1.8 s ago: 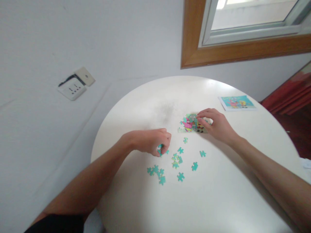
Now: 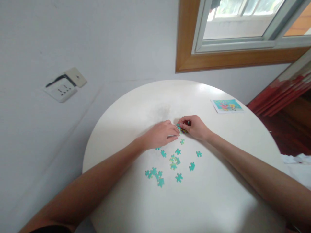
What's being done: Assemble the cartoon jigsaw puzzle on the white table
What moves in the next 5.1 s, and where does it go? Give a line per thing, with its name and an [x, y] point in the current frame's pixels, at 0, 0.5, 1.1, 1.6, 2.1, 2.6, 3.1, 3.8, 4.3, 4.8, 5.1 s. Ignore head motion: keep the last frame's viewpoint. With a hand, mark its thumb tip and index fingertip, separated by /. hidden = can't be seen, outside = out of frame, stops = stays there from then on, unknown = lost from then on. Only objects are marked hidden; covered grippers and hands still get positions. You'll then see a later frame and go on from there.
teal jigsaw piece: [158, 148] [158, 148] [158, 148] [162, 142] [174, 126] [177, 126] stops
pale green patterned jigsaw piece: [182, 141] [182, 141] [182, 141] [182, 141] [182, 141] [182, 141] [182, 141] [182, 141] [182, 141] [181, 143] [184, 126]
left hand: [177, 138]/[179, 139] [178, 137]/[179, 139] [164, 149]/[164, 143] [156, 145]/[159, 143] [172, 129]/[171, 129] [175, 125]/[176, 126] [175, 124]/[176, 126] [175, 125]/[176, 126] [174, 125]/[175, 127] [173, 124]/[176, 127] [175, 129]/[183, 127]
right hand: [179, 125]/[178, 128] [180, 127]/[177, 127] [191, 123]/[183, 125] [197, 118]/[189, 119] [200, 123]/[200, 117] [190, 132]/[187, 120] [190, 132]/[187, 120] [190, 132]/[186, 120] [187, 136]/[182, 136] [185, 143]/[182, 147] [189, 131]/[186, 132]

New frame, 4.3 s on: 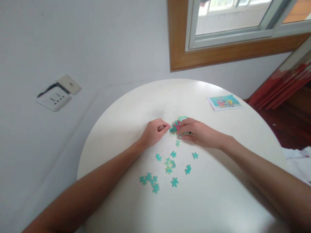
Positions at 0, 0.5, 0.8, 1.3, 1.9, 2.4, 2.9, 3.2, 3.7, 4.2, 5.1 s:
pale green patterned jigsaw piece: [178, 143] [177, 145] [179, 127] [188, 119] [188, 115] [188, 116] [187, 116] [188, 118] [187, 118] [187, 118] hidden
green and yellow jigsaw piece: [168, 162] [168, 162] [168, 162] [168, 162] [168, 162] [168, 162] [168, 162] [168, 162] [168, 162] [168, 162] [181, 120]
left hand: [169, 127]/[171, 129] [169, 126]/[172, 128] [171, 131]/[179, 128] [178, 140]/[185, 129] stops
right hand: [183, 137]/[177, 138] [181, 145]/[178, 150] [184, 133]/[182, 134] [190, 119]/[189, 120] [190, 113]/[188, 115] [191, 114]/[187, 116] [191, 115]/[187, 115] [190, 117]/[189, 118] [191, 114]/[189, 115] [168, 165]/[167, 167] [182, 121]/[181, 120]

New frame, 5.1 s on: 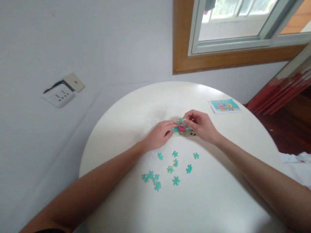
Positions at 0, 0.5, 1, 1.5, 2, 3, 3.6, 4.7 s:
green and yellow jigsaw piece: [170, 170] [170, 170] [170, 170] [170, 170] [168, 169] [176, 120] stops
left hand: [174, 131]/[180, 128] [178, 139]/[186, 131] [179, 139]/[185, 131] [178, 138]/[186, 133] [177, 138]/[186, 130] [178, 139]/[185, 131] [177, 139]/[184, 132] [175, 134]/[184, 128]
right hand: [184, 121]/[183, 121] [178, 117]/[178, 118] [178, 119]/[176, 119] [176, 141]/[174, 144] [173, 170]/[170, 171] [177, 118]/[176, 120] [175, 117]/[177, 120] [188, 108]/[181, 109]

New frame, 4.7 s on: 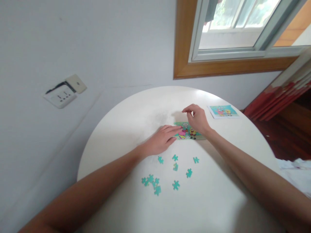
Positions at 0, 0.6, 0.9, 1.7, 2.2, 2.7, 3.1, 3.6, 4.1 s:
green and yellow jigsaw piece: [175, 167] [176, 168] [175, 167] [173, 124] stops
left hand: [176, 138]/[185, 132] [170, 132]/[179, 128] [170, 131]/[178, 130] [164, 129]/[171, 130] [164, 129]/[171, 130] [164, 129]/[171, 130] [164, 129]/[170, 129] stops
right hand: [189, 113]/[182, 113] [178, 168]/[179, 170] [179, 170]/[176, 174] [173, 122]/[172, 123] [174, 122]/[173, 124] [174, 122]/[174, 123] [176, 118]/[175, 119] [161, 143]/[158, 149] [198, 144]/[194, 148]

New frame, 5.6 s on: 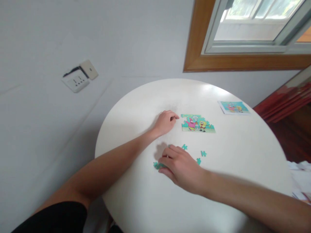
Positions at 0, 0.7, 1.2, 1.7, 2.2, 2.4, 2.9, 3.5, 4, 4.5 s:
teal jigsaw piece: [156, 165] [166, 148] [189, 113] [187, 118] [186, 118] [186, 117] [186, 118] [186, 118] [186, 118] hidden
teal jigsaw piece: [171, 172] [171, 172] [171, 172] [171, 172] [171, 172] [171, 172] [171, 172] [171, 172] [171, 173] [195, 133]
left hand: [174, 118]/[180, 120] [173, 118]/[179, 120] [176, 119]/[182, 121] [183, 127]/[190, 128] [183, 127]/[190, 128] [182, 127]/[189, 128] [181, 122]/[188, 123] [181, 121]/[188, 123] [181, 121]/[187, 123] [183, 123]/[188, 124]
right hand: [159, 173]/[162, 168] [165, 149]/[164, 149] [190, 112]/[189, 113] [188, 116]/[183, 117] [194, 114]/[187, 115] [196, 118]/[186, 119] [204, 108]/[196, 108] [169, 181]/[174, 172] [176, 176]/[169, 171] [193, 134]/[191, 137]

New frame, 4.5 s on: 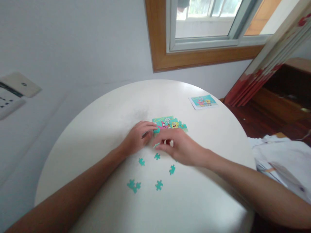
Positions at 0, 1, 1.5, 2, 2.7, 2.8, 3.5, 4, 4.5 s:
partly assembled cartoon jigsaw puzzle: [170, 124] [170, 124] [170, 124] [170, 124] [170, 124] [170, 124] [168, 127] [161, 130] [161, 129]
teal jigsaw piece: [157, 146] [181, 115] [177, 114] [175, 116] [176, 117] [176, 117] [173, 119] [166, 121] [165, 121]
left hand: [153, 131]/[159, 130] [156, 137]/[165, 130] stops
right hand: [157, 147]/[155, 151] [181, 115]/[180, 115] [178, 114]/[177, 114] [179, 114]/[173, 115] [182, 114]/[175, 115] [181, 115]/[175, 117] [179, 132]/[174, 120] [172, 137]/[167, 124] [169, 133]/[163, 128]

